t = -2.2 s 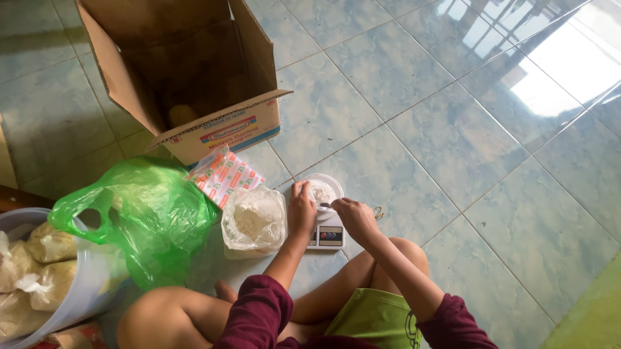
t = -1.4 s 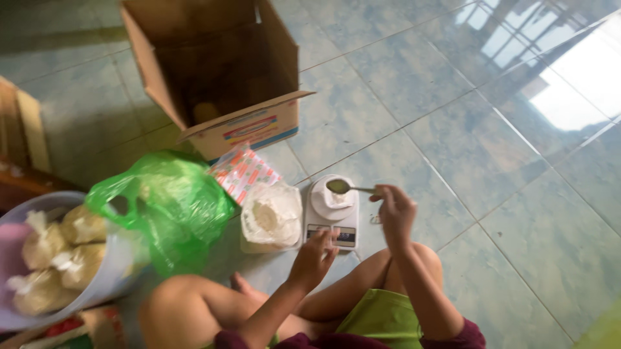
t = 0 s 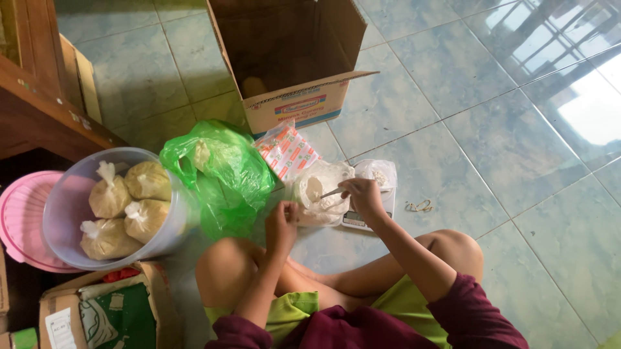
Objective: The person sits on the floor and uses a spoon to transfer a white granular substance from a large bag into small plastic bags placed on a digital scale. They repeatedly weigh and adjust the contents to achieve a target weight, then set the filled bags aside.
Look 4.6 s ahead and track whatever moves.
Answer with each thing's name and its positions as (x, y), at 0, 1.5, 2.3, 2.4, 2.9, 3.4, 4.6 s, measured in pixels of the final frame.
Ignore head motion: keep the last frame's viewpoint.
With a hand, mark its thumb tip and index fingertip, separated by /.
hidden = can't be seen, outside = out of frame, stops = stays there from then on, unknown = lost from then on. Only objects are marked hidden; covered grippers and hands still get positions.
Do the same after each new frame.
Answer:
metal spoon: (334, 192) (342, 187) (400, 172) (404, 176) (392, 172) (390, 172) (392, 181)
left hand: (298, 206)/(294, 210) (282, 197)/(290, 206) stops
right hand: (347, 186)/(340, 186) (363, 178)/(354, 179) (439, 169)/(426, 170) (443, 173)/(431, 173) (400, 174)/(398, 170) (395, 177)/(393, 174) (399, 185)/(397, 182)

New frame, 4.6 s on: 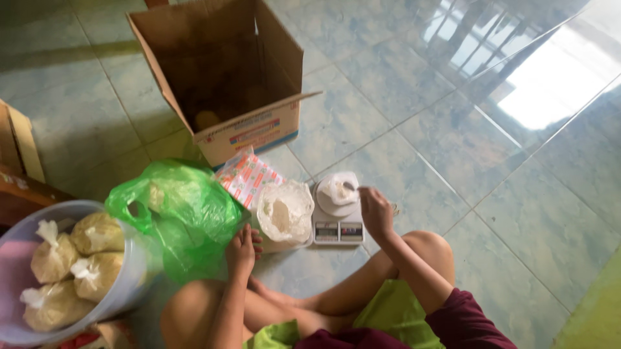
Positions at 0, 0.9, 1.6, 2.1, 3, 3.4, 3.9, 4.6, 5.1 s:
metal spoon: (355, 189) (288, 206) (288, 215) (302, 205) (307, 200) (352, 175) (367, 179) (350, 185) (353, 191)
left hand: (248, 224)/(257, 232) (269, 240)/(254, 234) stops
right hand: (363, 192)/(361, 190) (296, 211)/(294, 211) (301, 205)/(293, 209) (322, 192)/(314, 195) (333, 184)/(324, 187) (384, 164)/(374, 165) (386, 170)/(379, 172) (357, 180)/(355, 178) (363, 183)/(359, 184)

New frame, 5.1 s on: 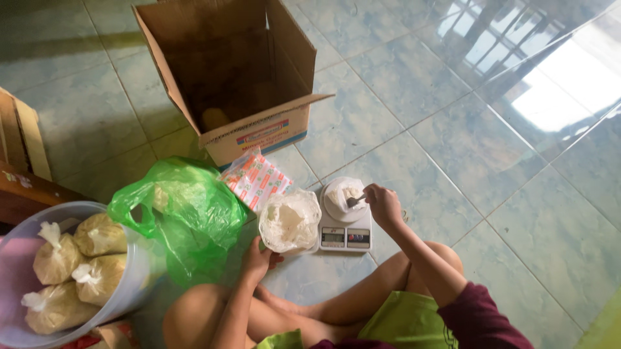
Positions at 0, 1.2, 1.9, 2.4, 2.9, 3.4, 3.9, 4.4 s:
metal spoon: (360, 199) (379, 188) (289, 209) (282, 221) (293, 223) (307, 216) (315, 206) (361, 182)
left hand: (271, 245)/(266, 236) (270, 242)/(266, 235) (278, 251)/(265, 229) (279, 246)/(267, 230) (275, 239)/(272, 231) (270, 234)/(268, 227) (265, 230)/(266, 228) (262, 233)/(264, 230)
right hand: (370, 190)/(366, 191) (398, 189)/(390, 181) (296, 208)/(293, 203) (290, 222)/(286, 218) (308, 216)/(300, 216) (330, 206)/(320, 207) (340, 196)/(331, 196) (390, 177)/(381, 176)

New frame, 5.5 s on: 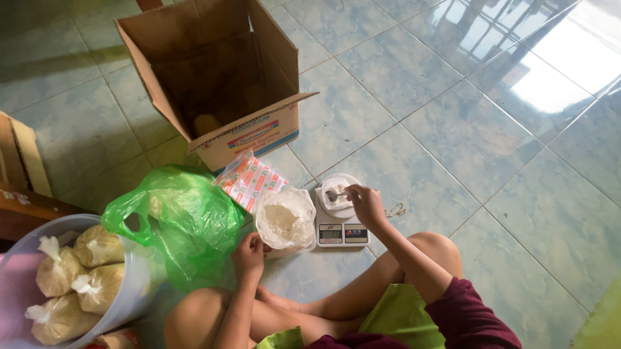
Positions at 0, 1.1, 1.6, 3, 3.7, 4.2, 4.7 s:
metal spoon: (342, 195) (351, 186) (359, 193) hidden (293, 217) (302, 209) (315, 198)
left hand: (261, 236)/(263, 234) (261, 235)/(264, 233) (261, 236)/(264, 233) (285, 248)/(259, 229) (282, 246)/(266, 232) (267, 243)/(262, 234) (266, 242)/(263, 236)
right hand: (351, 189)/(347, 186) (357, 190)/(356, 188) (367, 204)/(365, 198) (281, 220)/(280, 219) (311, 203)/(303, 208) (323, 197)/(315, 199) (349, 183)/(340, 185)

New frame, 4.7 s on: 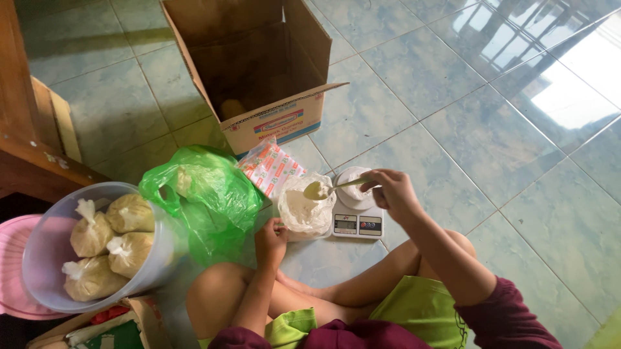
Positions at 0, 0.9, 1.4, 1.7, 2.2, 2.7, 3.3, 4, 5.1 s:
metal spoon: (340, 186) (372, 175) (374, 176) (370, 182) (372, 178) (389, 180) (381, 182) (386, 187) (385, 170)
small clear bag of white powder: (355, 184) (355, 184) (355, 184) (355, 184) (355, 184) (355, 184) (367, 182) (362, 187) (372, 177)
left hand: (285, 227)/(282, 221) (281, 227)/(279, 223) (281, 229)/(279, 224) (281, 227)/(280, 223) (281, 227)/(279, 223) (301, 228)/(298, 233) (350, 169)/(350, 166) (350, 185)/(342, 178) (373, 192)/(370, 188)
right hand: (374, 173)/(365, 175) (378, 180)/(377, 178) (378, 182)/(376, 180) (378, 184)/(376, 182) (377, 178)/(375, 176) (407, 178)/(402, 176) (389, 179)/(389, 179) (392, 180)/(391, 183) (393, 167)/(389, 167)

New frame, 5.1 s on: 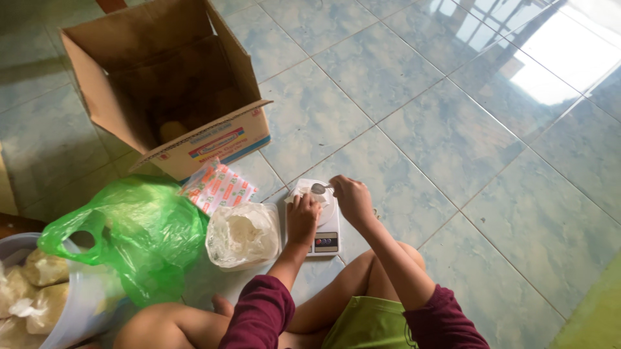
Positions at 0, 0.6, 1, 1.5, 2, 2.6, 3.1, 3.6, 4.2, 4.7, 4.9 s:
metal spoon: (327, 186) (335, 179) (262, 220) (252, 230) (245, 237) (259, 227) (266, 219) (273, 213) (327, 186) (318, 190) (310, 190)
small clear bag of white powder: (313, 195) (308, 197) (312, 189) (299, 196) stops
left hand: (321, 208)/(318, 204) (303, 209)/(301, 212) (317, 196)/(310, 204) (258, 276)/(248, 275) (257, 257)/(237, 242) (257, 257)/(231, 239) (256, 256)/(231, 239) (257, 257)/(231, 240) (255, 256)/(241, 245) stops
right hand: (335, 182)/(332, 182) (357, 173)/(349, 174) (296, 213)/(287, 211) (247, 228)/(248, 228) (252, 224)/(251, 229) (278, 211)/(271, 218) (292, 203)/(284, 209) (300, 198)/(292, 203) (358, 177)/(347, 179) (326, 187)/(324, 186) (316, 191)/(315, 189)

